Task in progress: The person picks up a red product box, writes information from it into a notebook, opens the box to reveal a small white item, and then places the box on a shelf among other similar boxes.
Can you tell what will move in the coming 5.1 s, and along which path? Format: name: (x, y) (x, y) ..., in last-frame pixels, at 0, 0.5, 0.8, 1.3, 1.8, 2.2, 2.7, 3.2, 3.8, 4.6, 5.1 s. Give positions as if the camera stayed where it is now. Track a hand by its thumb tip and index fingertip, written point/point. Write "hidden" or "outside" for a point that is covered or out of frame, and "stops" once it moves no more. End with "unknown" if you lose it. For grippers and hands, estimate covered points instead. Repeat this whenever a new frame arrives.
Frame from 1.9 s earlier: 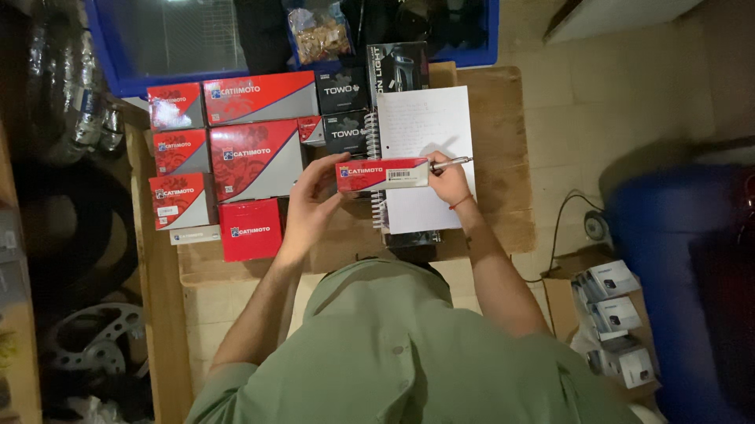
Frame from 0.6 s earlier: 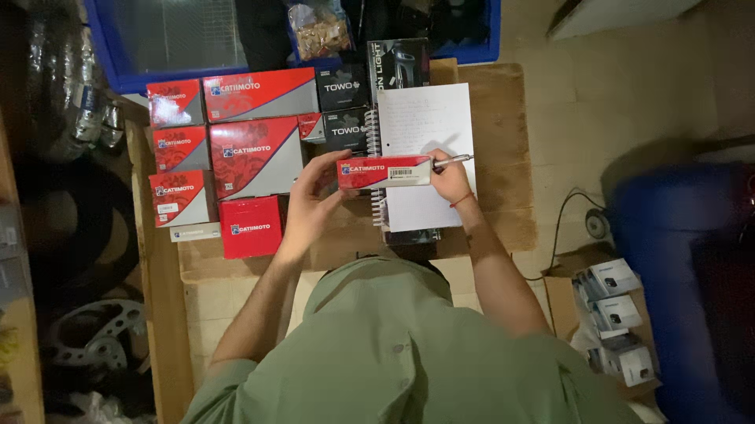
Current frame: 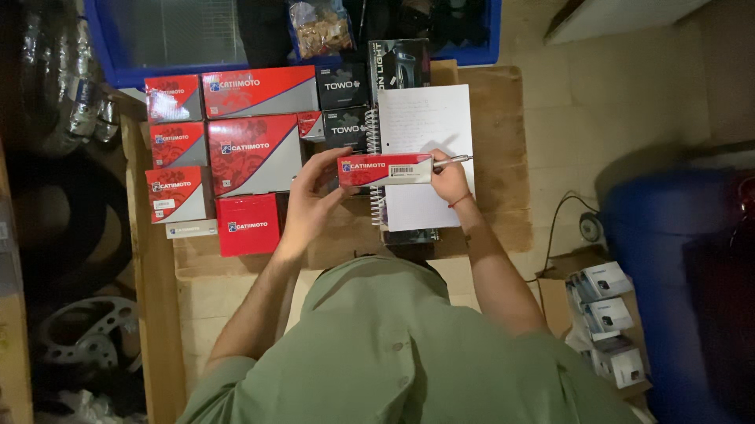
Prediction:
silver pen: (452, 160) (452, 161) (452, 159) (453, 158) (451, 161) (448, 162) (448, 163) (450, 162) (449, 163) (444, 176) (447, 175)

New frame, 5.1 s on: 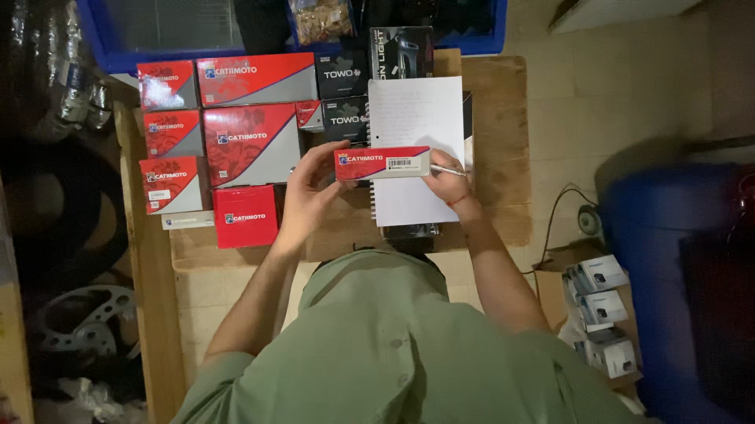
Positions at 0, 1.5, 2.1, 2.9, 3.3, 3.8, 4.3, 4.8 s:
silver pen: (448, 170) (447, 154) stops
right hand: (417, 168)/(424, 166) (409, 168)/(410, 157) (408, 167)/(413, 161) (409, 169)/(413, 158) (412, 169)/(414, 159) (413, 165)/(413, 156) (416, 163)/(418, 157) (423, 162)/(424, 156)

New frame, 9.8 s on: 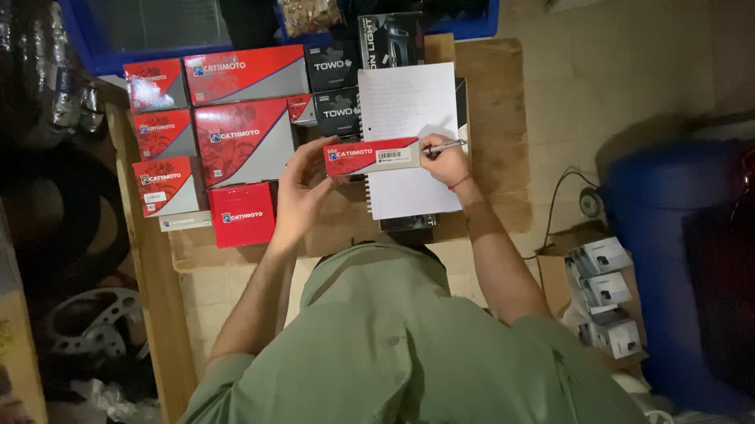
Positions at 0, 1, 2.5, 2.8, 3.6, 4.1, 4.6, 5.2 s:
slim red and grey Catimoto box: (372, 157) (369, 156) (368, 156) (364, 154) (366, 147) (354, 142) (368, 160) (365, 164)
silver pen: (445, 146) (442, 146) (465, 148) (468, 149) (419, 174) (411, 163) stops
left hand: (352, 180)/(335, 140) (348, 180)/(330, 141) (348, 180)/(330, 142) (341, 178)/(324, 140) (338, 164)/(330, 136) (319, 157)/(324, 141) (335, 161)/(344, 149) (336, 152)/(344, 137)
right hand: (419, 155)/(418, 146) (421, 151)/(420, 145) (439, 148)/(436, 150) (434, 146)/(432, 145) (408, 170)/(435, 178) (422, 156)/(438, 161) (400, 173)/(406, 142) (401, 178)/(403, 159)

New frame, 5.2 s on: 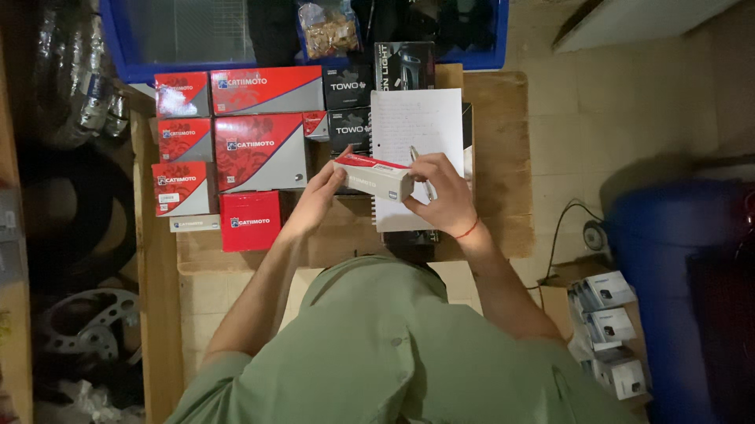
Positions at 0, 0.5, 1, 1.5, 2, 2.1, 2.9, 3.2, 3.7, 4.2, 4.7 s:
left hand: (346, 163)/(354, 150) (351, 162)/(356, 153) (343, 166)/(346, 143) (347, 174)/(348, 144) (349, 171)/(352, 144) (350, 172)/(353, 145) (351, 171)/(354, 146) (352, 167)/(357, 145) (355, 179)/(350, 153) (352, 183)/(338, 157) (379, 196)/(355, 160)
right hand: (406, 192)/(409, 173) (407, 187)/(412, 194) (409, 181)/(412, 166) (406, 184)/(418, 165) (404, 187)/(408, 172) (401, 187)/(407, 172) (400, 188)/(418, 175) (409, 184)/(422, 173) (416, 178)/(412, 182) (406, 177)/(407, 157) (407, 172)/(412, 178)

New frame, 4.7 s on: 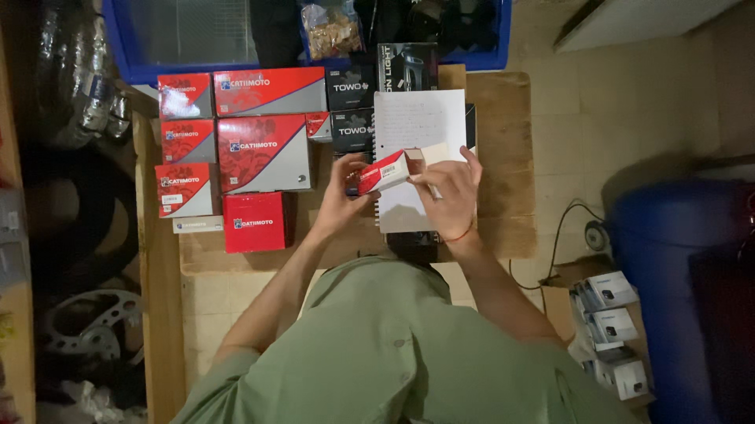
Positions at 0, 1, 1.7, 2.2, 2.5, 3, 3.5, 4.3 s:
slim red and grey Catimoto box: (386, 173) (380, 178) (394, 188) (389, 183) (402, 190) (411, 172) stops
small part in whitish plastic bag: hidden hidden (403, 191) (392, 185) (402, 191) (403, 190) (397, 186) (387, 180)
left hand: (382, 197)/(358, 161) (369, 193)/(367, 162) (387, 200)/(383, 171) (381, 192)/(375, 162) (392, 199)/(389, 169) (394, 197)/(394, 191) (390, 196)/(394, 188) (379, 190)/(384, 179)
right hand: (411, 173)/(416, 178) (406, 184)/(400, 170) (398, 203)/(400, 165) (394, 222)/(439, 134) (398, 183)/(392, 156) (413, 179)/(416, 151) (416, 174)/(426, 153) (418, 176)/(427, 154)

